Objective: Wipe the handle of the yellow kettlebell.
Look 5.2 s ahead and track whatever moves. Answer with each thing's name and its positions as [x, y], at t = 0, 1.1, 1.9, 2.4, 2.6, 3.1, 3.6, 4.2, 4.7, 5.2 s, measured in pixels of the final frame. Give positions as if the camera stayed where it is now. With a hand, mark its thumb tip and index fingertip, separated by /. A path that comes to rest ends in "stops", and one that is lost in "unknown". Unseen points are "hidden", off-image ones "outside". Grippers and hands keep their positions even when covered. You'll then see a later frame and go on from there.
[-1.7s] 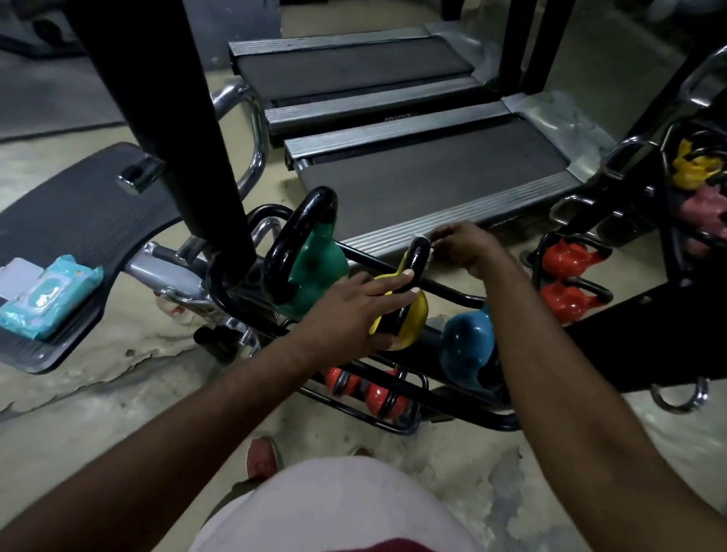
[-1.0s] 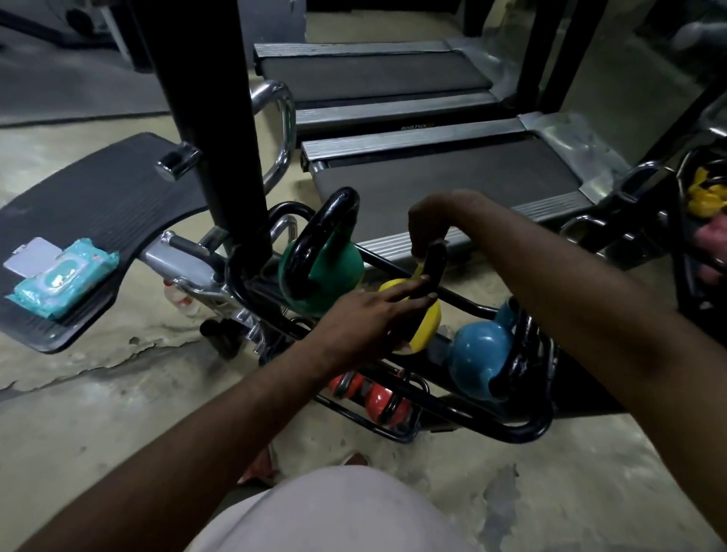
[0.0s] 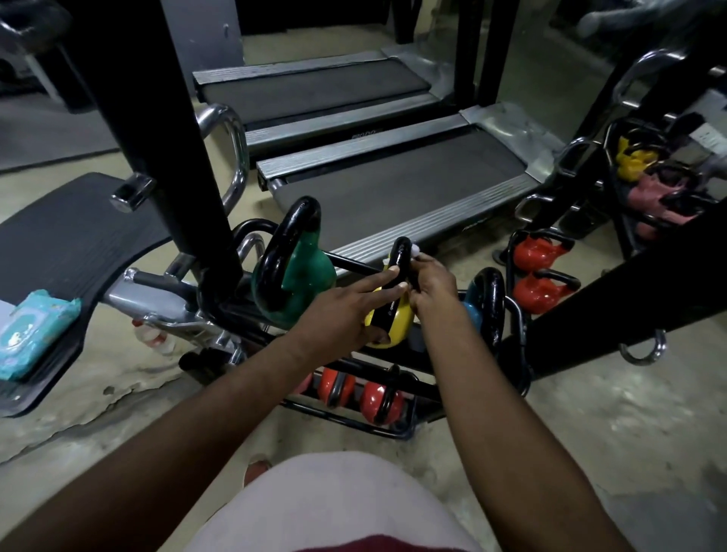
small white wet wipe: [415, 250] [392, 250] [418, 256] [401, 281] [393, 285] [373, 294] [413, 277] [407, 310] [378, 299] [368, 341]
left hand: [383, 336]/[404, 283] [364, 353]/[393, 325] [368, 350]/[393, 326] [365, 378]/[382, 344] [368, 411]/[383, 351] [370, 401]/[382, 349] [355, 402]/[379, 348] [369, 299]/[382, 267] [404, 262]/[408, 255] [404, 273]/[403, 258]
right hand: [405, 260]/[404, 252] [383, 268]/[389, 258] [406, 270]/[406, 258] [404, 285]/[403, 277] [384, 262]/[381, 261] [374, 288]/[375, 275] [406, 285]/[408, 277] [400, 312]/[403, 310] [371, 307]/[374, 304] [375, 363]/[373, 344]

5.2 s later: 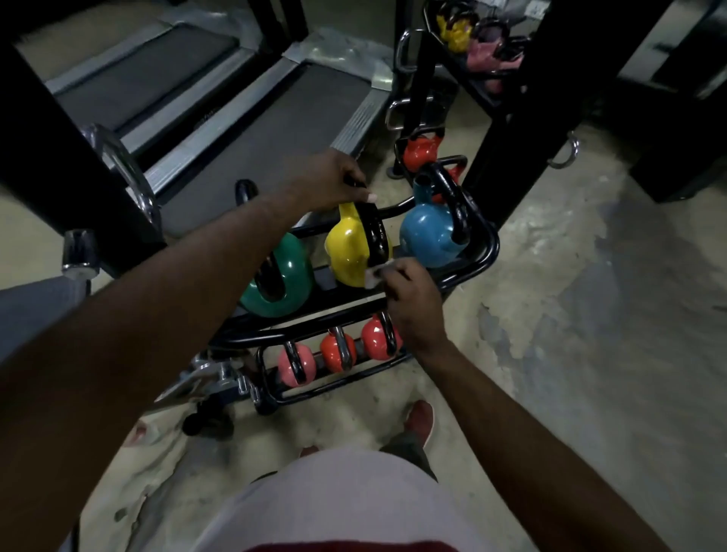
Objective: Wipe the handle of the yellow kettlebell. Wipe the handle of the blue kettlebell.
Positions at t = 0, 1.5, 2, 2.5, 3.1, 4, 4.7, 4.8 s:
small white wet wipe: [376, 273] [387, 278] [457, 213] [468, 237] [477, 227] [449, 185] [436, 160] [427, 170]
left hand: [374, 199]/[362, 190] [377, 192]/[368, 180] [459, 180]/[453, 171] [461, 184]/[454, 169] [461, 181]/[450, 166] [466, 262]/[466, 237] [468, 235]/[467, 203] [467, 238]/[465, 208]
right hand: [393, 286]/[382, 273] [395, 286]/[387, 278] [457, 234]/[453, 225] [474, 248]/[467, 243] [479, 235]/[476, 227] [448, 190]/[447, 188] [431, 162]/[433, 159] [428, 183]/[423, 179]

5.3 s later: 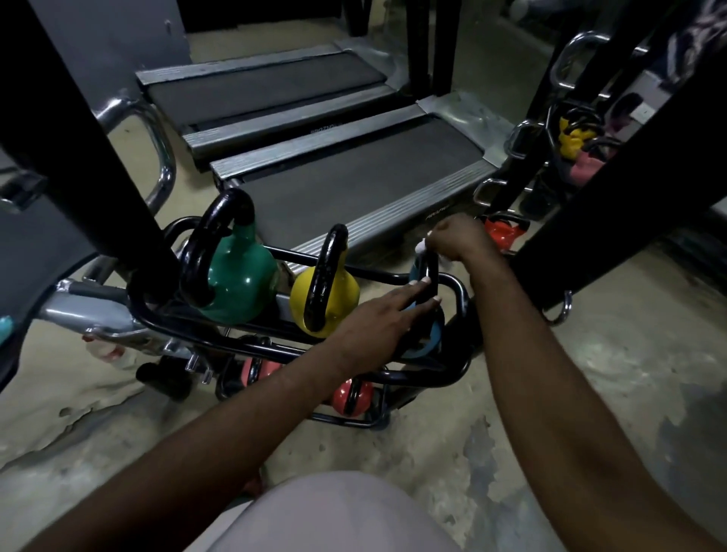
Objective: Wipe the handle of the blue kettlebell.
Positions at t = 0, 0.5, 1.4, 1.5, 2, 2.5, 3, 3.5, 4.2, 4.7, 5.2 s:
small white wet wipe: [421, 246] [419, 255] [414, 271] [413, 271] [415, 263] [415, 269] [414, 275] [429, 287] [422, 280] [413, 319] [423, 299]
left hand: [409, 329]/[441, 290] [425, 330]/[438, 288] [422, 330]/[439, 291] [419, 333]/[439, 294] [410, 374]/[435, 333] [415, 368]/[438, 326] [401, 367]/[427, 330] [404, 350]/[420, 332] [434, 259]/[441, 252] [432, 263]/[437, 256] [434, 275]/[441, 254]
right hand: [416, 253]/[430, 253] [410, 262]/[414, 250] [435, 261]/[426, 266] [434, 257]/[430, 261] [410, 254]/[413, 233] [409, 267]/[414, 254] [420, 281]/[419, 280] [438, 294]/[414, 285] [413, 300]/[416, 283] [410, 335]/[413, 328] [434, 306]/[430, 291]

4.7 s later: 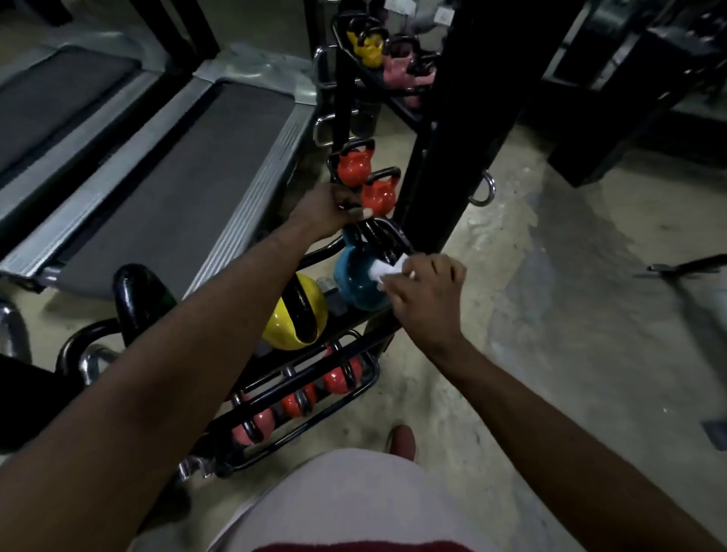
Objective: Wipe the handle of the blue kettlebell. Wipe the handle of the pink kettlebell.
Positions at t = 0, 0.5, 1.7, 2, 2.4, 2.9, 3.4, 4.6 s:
small white wet wipe: [386, 270] [378, 250] [382, 252] [400, 283] [393, 361] [313, 442] [250, 434] [259, 436]
left hand: [366, 215]/[363, 207] [379, 223]/[368, 203] [380, 224]/[363, 201] [378, 223]/[363, 205] [362, 338]/[366, 320] [270, 463]/[270, 446] [241, 406]/[236, 392] [240, 408]/[236, 394]
right hand: [393, 283]/[391, 277] [391, 249]/[378, 240] [390, 252]/[378, 251] [403, 291]/[406, 279] [399, 363]/[397, 354] [319, 442]/[316, 437] [255, 431]/[248, 426] [263, 443]/[256, 434]

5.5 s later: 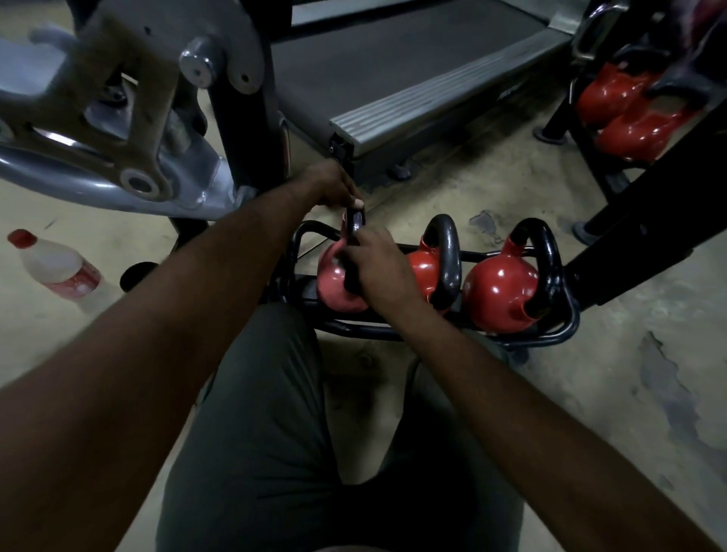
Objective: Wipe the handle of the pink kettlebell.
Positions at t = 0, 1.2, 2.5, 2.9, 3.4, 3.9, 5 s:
small white wet wipe: hidden [366, 215] hidden [361, 204] [367, 212] [349, 205] [372, 223]
left hand: [362, 206]/[359, 198] [355, 282]/[366, 249] [359, 277]/[365, 249] [359, 282]/[365, 252] [360, 280]/[365, 253] [357, 286]/[361, 270] [359, 282]/[363, 266]
right hand: [344, 264]/[337, 253] [369, 226]/[363, 216] [326, 200]/[331, 199] [366, 214]/[358, 206] [369, 221]/[365, 216] [332, 209]/[338, 207] [367, 241]/[355, 231]

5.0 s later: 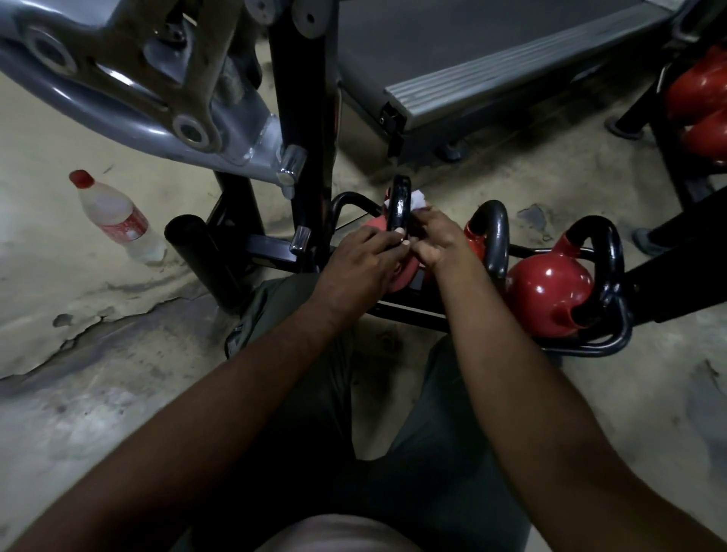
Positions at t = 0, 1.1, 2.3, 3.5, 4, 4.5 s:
small white wet wipe: [418, 201] [382, 222] hidden [407, 254] [403, 250] [400, 246]
left hand: [397, 262]/[403, 246] [380, 290]/[394, 262] [385, 317]/[409, 282] [404, 191]/[403, 178] unknown
right hand: [409, 221]/[398, 208] [381, 223]/[384, 217] [375, 234]/[381, 209] [407, 257]/[409, 250] unknown

